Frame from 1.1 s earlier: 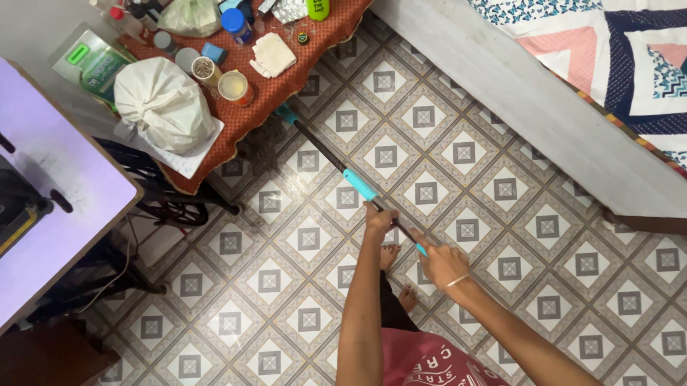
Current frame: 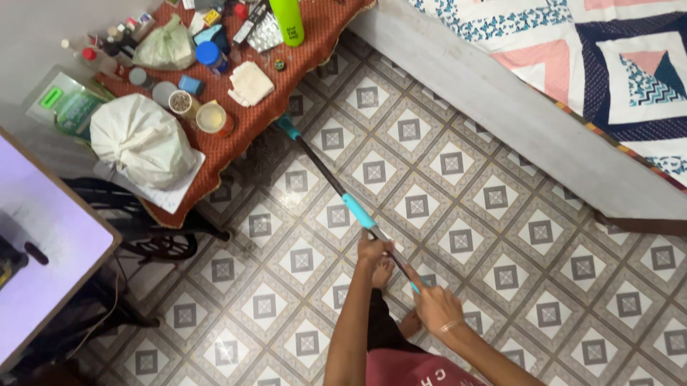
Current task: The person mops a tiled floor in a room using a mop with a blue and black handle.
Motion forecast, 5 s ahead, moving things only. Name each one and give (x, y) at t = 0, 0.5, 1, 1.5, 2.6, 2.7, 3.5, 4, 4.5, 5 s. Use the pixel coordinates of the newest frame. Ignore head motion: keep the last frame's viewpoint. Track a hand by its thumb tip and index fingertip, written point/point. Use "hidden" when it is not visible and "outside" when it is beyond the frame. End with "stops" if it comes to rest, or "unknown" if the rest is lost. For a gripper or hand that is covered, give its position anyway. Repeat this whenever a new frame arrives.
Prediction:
mop with blue and black handle: (355, 208) (332, 189) (388, 244) (370, 162) (412, 134) (408, 134) (371, 111) (369, 173) (377, 170) (384, 125)
left hand: (390, 241)/(372, 227) (369, 221)/(357, 215) (428, 280)/(406, 267) (405, 196)/(405, 201) (469, 191)/(447, 197) (460, 190)/(439, 193) (420, 164)/(394, 163) (398, 253)/(379, 239) (398, 240)/(386, 234) (407, 194)/(396, 189)
right hand: (415, 293)/(409, 262) (392, 265)/(385, 235) (450, 341)/(451, 309) (421, 229)/(417, 198) (432, 171)/(423, 152) (426, 172)/(418, 151) (382, 143)/(382, 147) (369, 213)/(371, 218) (374, 204)/(376, 209) (384, 157)/(388, 161)

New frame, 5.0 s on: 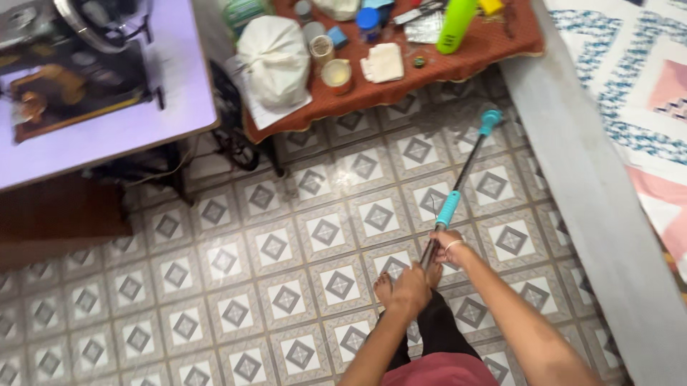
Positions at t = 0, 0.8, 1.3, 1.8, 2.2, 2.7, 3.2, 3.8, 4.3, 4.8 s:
mop with blue and black handle: (449, 207) (484, 192) (492, 165) (470, 166) (466, 148) (439, 126) (439, 202) (439, 194) (423, 142) (358, 198)
left hand: (420, 287)/(415, 273) (497, 271)/(489, 275) (505, 244)/(501, 251) (479, 237)/(471, 231) (476, 218)/(468, 208) (450, 190)/(437, 173) (454, 277)/(428, 251) (446, 263)/(432, 233) (419, 202)/(417, 189) (355, 245)/(361, 219)
right hand: (428, 231)/(428, 237) (474, 233)/(484, 227) (499, 218)/(494, 223) (470, 256)/(488, 234) (469, 229)/(484, 205) (442, 195)/(457, 181) (429, 290)/(434, 302) (437, 278)/(440, 291) (408, 220)/(417, 228) (334, 277)/(343, 288)

